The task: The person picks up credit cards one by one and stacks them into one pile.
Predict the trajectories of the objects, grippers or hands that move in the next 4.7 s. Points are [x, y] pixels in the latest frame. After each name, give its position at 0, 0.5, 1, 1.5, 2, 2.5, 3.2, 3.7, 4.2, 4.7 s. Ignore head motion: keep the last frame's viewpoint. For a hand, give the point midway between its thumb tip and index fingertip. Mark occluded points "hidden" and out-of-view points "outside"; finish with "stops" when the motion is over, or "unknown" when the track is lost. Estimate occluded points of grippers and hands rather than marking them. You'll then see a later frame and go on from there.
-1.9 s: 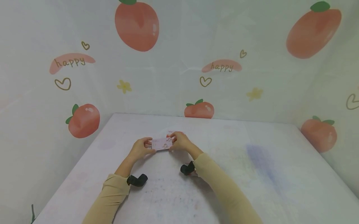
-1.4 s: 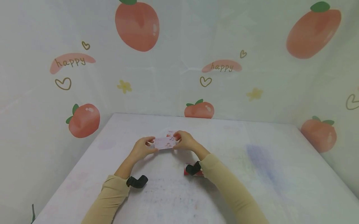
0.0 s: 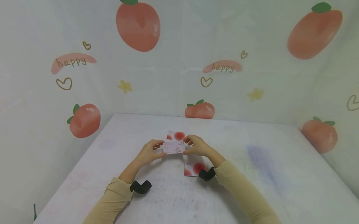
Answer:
pale pink floral card: [174, 147] [176, 148] [178, 150] [182, 152] [184, 153] [187, 155] [191, 156] [193, 158] [195, 161] [196, 164]
left hand: [163, 149] [165, 150] [168, 152] [171, 154] [174, 155] [177, 156] [180, 158] [182, 160] [184, 163] [185, 166]
right hand: [181, 148] [184, 150] [186, 152] [190, 153] [192, 155] [195, 157] [199, 158] [202, 160] [203, 163] [204, 167]

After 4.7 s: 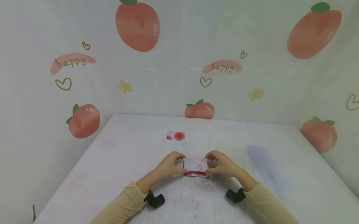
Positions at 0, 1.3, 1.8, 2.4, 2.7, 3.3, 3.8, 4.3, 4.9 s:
left hand: [185, 166] [185, 171] [185, 171] [185, 171] [185, 171] [185, 171] [184, 171] [183, 167] [174, 157]
right hand: [204, 167] [205, 171] [205, 172] [205, 172] [204, 172] [204, 172] [204, 172] [205, 167] [201, 158]

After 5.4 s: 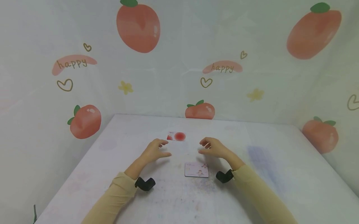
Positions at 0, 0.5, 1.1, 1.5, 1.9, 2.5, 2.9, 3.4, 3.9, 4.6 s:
left hand: [168, 150] [163, 144] [164, 140] [164, 136] [166, 136] [167, 136] [167, 136] [166, 135] [169, 135] [172, 136]
right hand: [198, 149] [193, 144] [187, 140] [184, 138] [183, 137] [183, 138] [183, 138] [182, 138] [183, 137] [187, 137]

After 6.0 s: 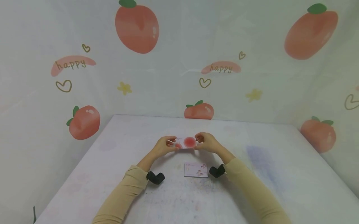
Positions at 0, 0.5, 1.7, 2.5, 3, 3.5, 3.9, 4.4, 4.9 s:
white card with red circles: [186, 142] [186, 143] [188, 144] [190, 146] [191, 147] [192, 149] [193, 151] [194, 154] [195, 157]
left hand: [176, 144] [176, 144] [178, 145] [179, 147] [180, 149] [181, 150] [182, 153] [182, 155] [183, 159]
right hand: [193, 144] [193, 144] [196, 145] [197, 148] [199, 149] [200, 151] [201, 153] [201, 156] [203, 159]

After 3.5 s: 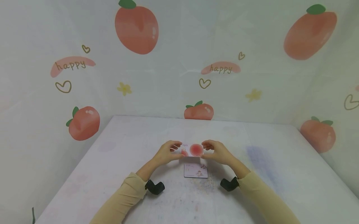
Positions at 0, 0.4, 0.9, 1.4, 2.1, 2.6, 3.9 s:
white card with red circles: [192, 150] [193, 152] [194, 155] [195, 158] [195, 162] [195, 165] [195, 169]
left hand: [181, 151] [182, 153] [182, 156] [183, 159] [184, 164] [184, 166] [184, 171]
right hand: [200, 152] [200, 154] [201, 156] [203, 160] [204, 164] [204, 167] [204, 172]

